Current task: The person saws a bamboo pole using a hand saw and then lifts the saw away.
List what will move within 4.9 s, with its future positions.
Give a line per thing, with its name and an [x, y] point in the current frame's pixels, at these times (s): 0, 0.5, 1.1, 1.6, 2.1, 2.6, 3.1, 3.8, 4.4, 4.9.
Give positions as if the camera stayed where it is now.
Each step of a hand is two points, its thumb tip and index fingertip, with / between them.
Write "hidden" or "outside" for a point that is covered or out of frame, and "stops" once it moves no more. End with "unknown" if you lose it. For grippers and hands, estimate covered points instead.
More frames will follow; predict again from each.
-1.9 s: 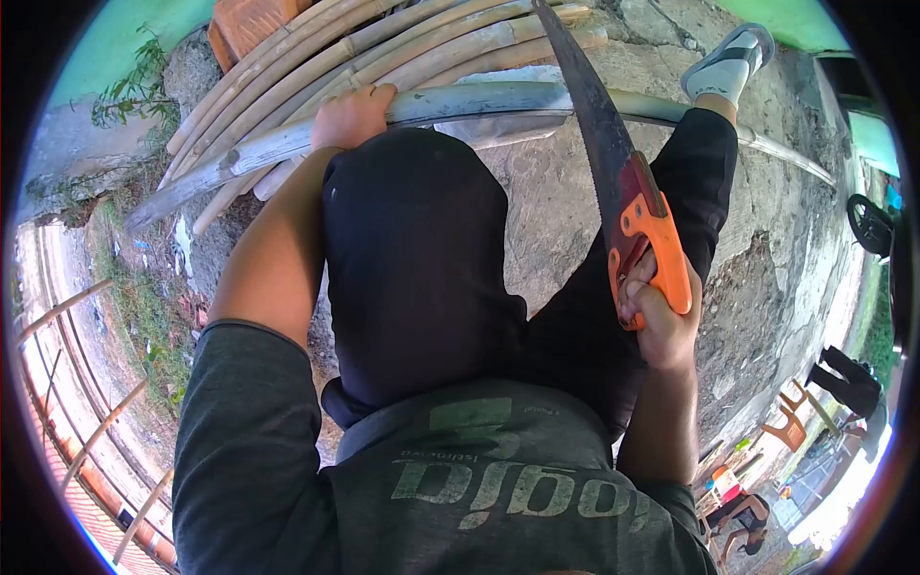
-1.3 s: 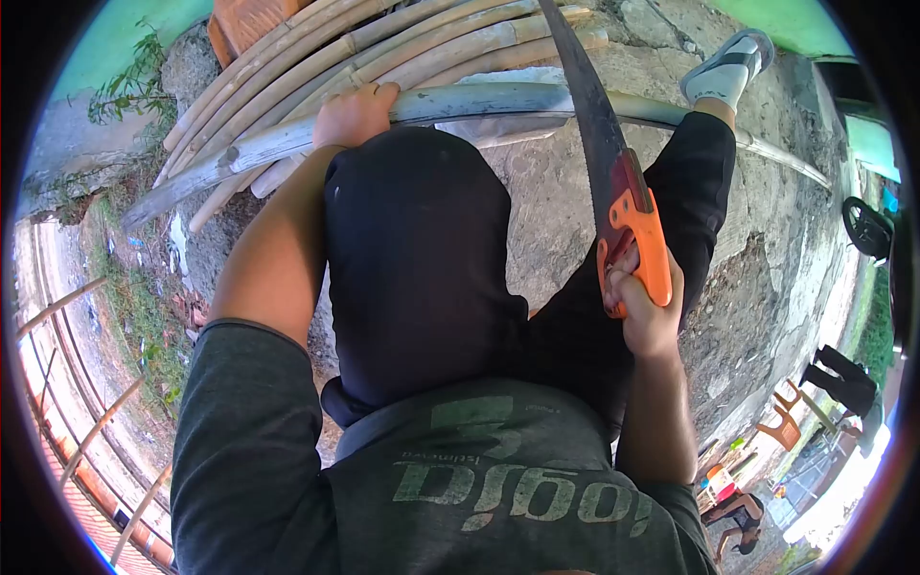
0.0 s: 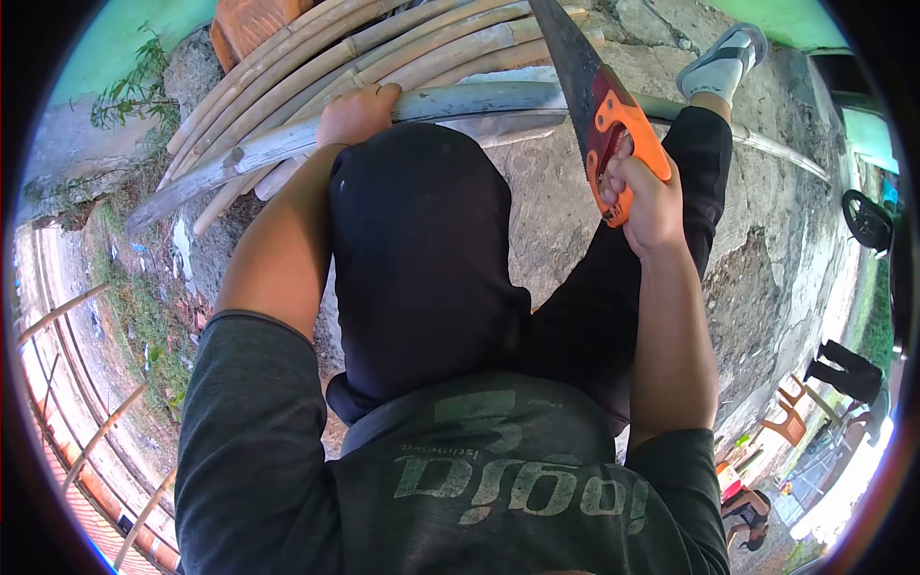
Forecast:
hand saw with orange handle: [597, 101] [605, 120] [592, 100] [593, 115] [614, 141] [629, 163] [634, 182] [612, 169] [615, 151] [618, 160]
right hand: [617, 163]/[620, 160] [622, 191]/[627, 188] [592, 167]/[597, 165] [594, 197]/[600, 196] [626, 226]/[632, 224] [658, 256]/[659, 252] [674, 296]/[677, 284] [625, 266]/[630, 265] [630, 243]/[636, 236] [647, 260]/[651, 257]

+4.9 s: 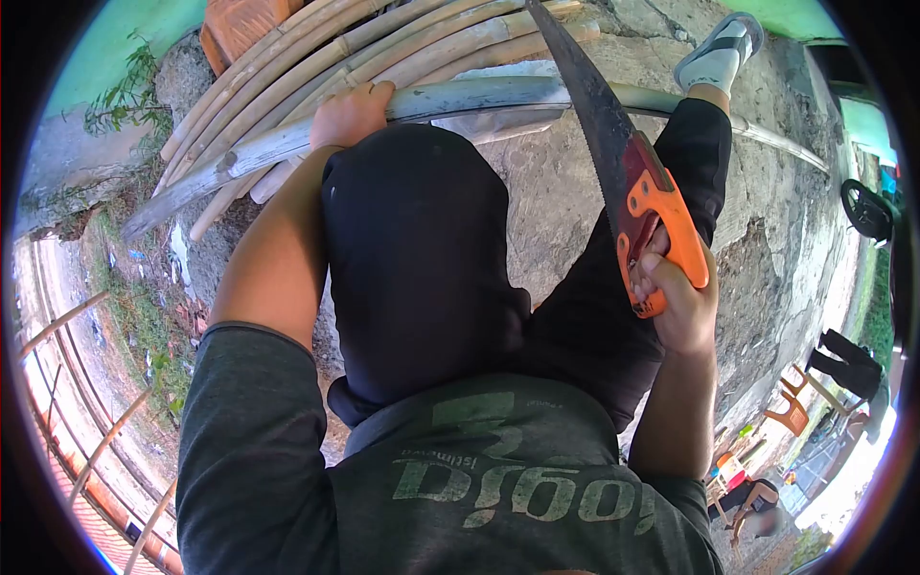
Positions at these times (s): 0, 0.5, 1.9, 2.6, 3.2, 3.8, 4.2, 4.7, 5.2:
hand saw with orange handle: [620, 155] [599, 115] [587, 87] [605, 156] [591, 122] [592, 80] [593, 133] [596, 143] [593, 126]
right hand: [650, 257]/[655, 254] [612, 190]/[616, 185] [589, 157]/[593, 156] [613, 263]/[621, 259] [588, 214]/[589, 206] [596, 141]/[595, 137] [589, 223]/[591, 216] [592, 242]/[598, 232] [586, 199]/[590, 195]

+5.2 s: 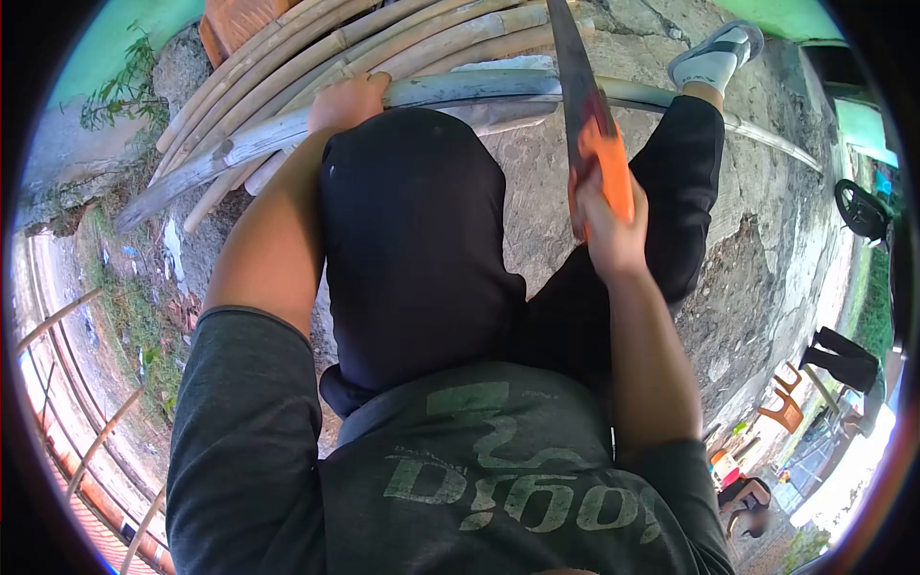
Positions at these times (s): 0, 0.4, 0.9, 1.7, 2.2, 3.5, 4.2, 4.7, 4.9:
hand saw with orange handle: [586, 115] [592, 155] [604, 162] [595, 146] [651, 131] [656, 147] [635, 152] [624, 150] [621, 156]
long pale gray-green bamboo pole: [464, 88] [467, 87] [467, 87] [465, 86] [472, 88] [484, 86] [480, 85] stops
right hand: [580, 186]/[584, 183] [594, 259]/[594, 244] [615, 281]/[619, 263] [593, 260]/[602, 252] [675, 247]/[668, 224] [660, 248]/[662, 240] [648, 251]/[648, 244] [641, 257]/[643, 251] [637, 269]/[640, 258]

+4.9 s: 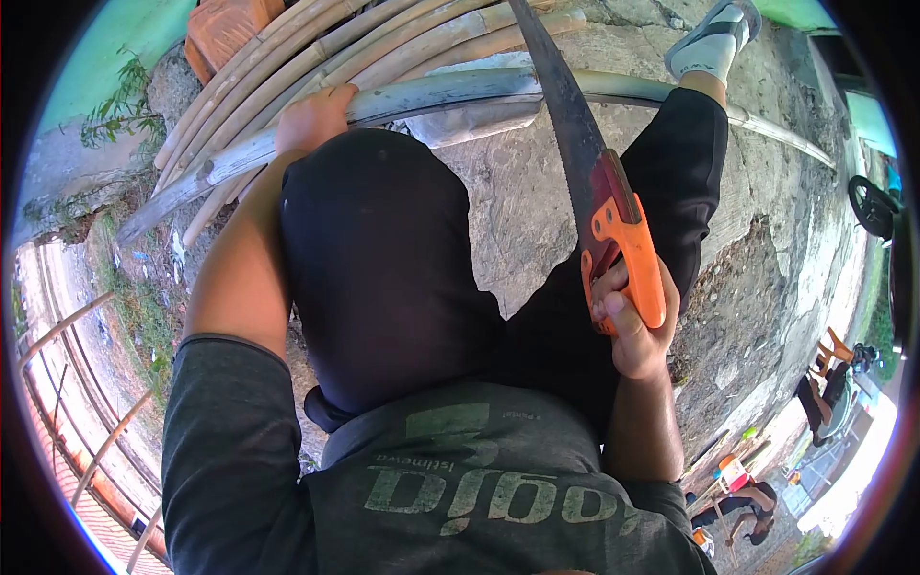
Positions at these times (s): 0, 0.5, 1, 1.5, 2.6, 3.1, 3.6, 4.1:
hand saw with orange handle: [589, 165] [571, 111] [550, 85] [551, 84] [565, 168] [571, 181] [579, 193] [583, 182]
right hand: [605, 298]/[613, 282] [580, 200]/[589, 200] [543, 170]/[551, 162] [540, 158]/[546, 153] [564, 276]/[567, 268] [571, 298]/[578, 289] [588, 315]/[594, 316] [605, 335]/[609, 325]

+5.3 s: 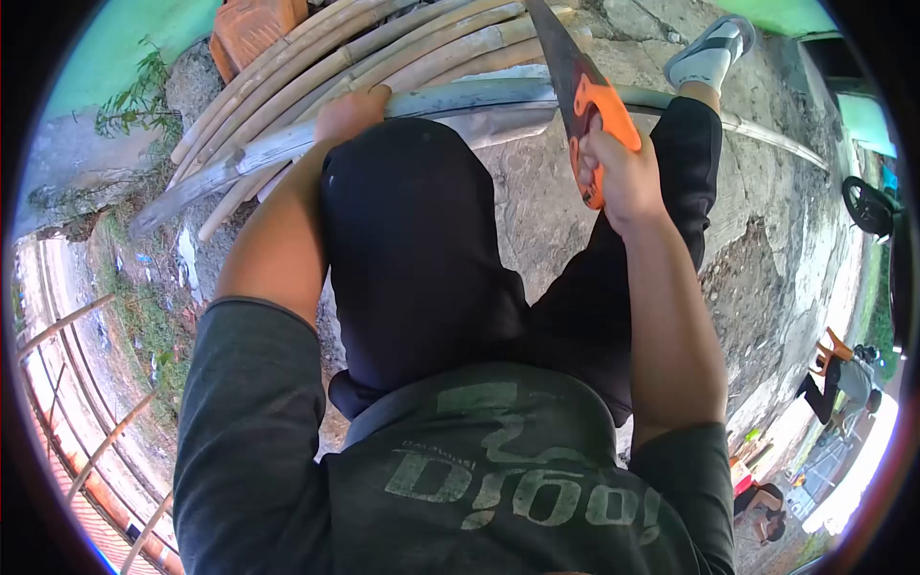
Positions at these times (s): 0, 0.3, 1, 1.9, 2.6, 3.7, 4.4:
hand saw with orange handle: [581, 86] [591, 149] [581, 128] [651, 164] [690, 159] [662, 151] [663, 166]
long pale gray-green bamboo pole: [469, 96] [468, 100] [467, 93] [474, 97] [491, 97] [495, 94] [480, 93]
left hand: [383, 114]/[377, 100] [386, 113]/[378, 101] [386, 117]/[384, 101] [392, 113]/[383, 94] [398, 123]/[389, 93] [418, 115]/[396, 90] [380, 111]/[381, 102]
right hand: [584, 141]/[589, 138] [601, 236]/[604, 231] [572, 214]/[577, 207] [677, 281]/[676, 266] [669, 269]/[681, 250] [654, 258]/[662, 236] [656, 293]/[661, 288]

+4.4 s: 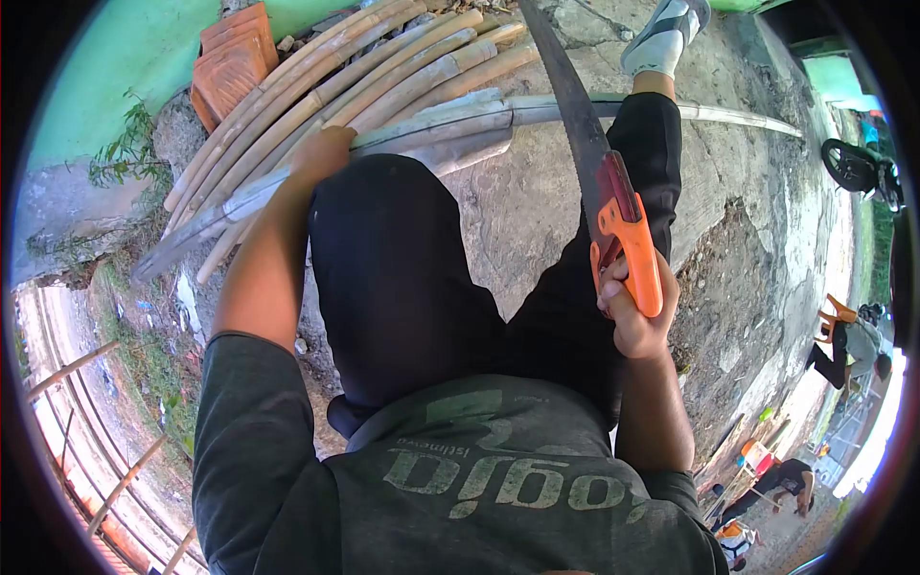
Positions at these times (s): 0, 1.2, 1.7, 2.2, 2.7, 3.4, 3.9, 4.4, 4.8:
hand saw with orange handle: [599, 165] [552, 166] [546, 172] [526, 129] [525, 127] [527, 157] [523, 149] [525, 145] [528, 168]
right hand: [609, 285]/[615, 280] [576, 266]/[582, 256] [570, 274]/[578, 265] [533, 188]/[540, 184] [535, 193]/[542, 189] [534, 234]/[539, 232] [523, 227]/[534, 223] [530, 221]/[537, 218] [539, 252]/[549, 254]

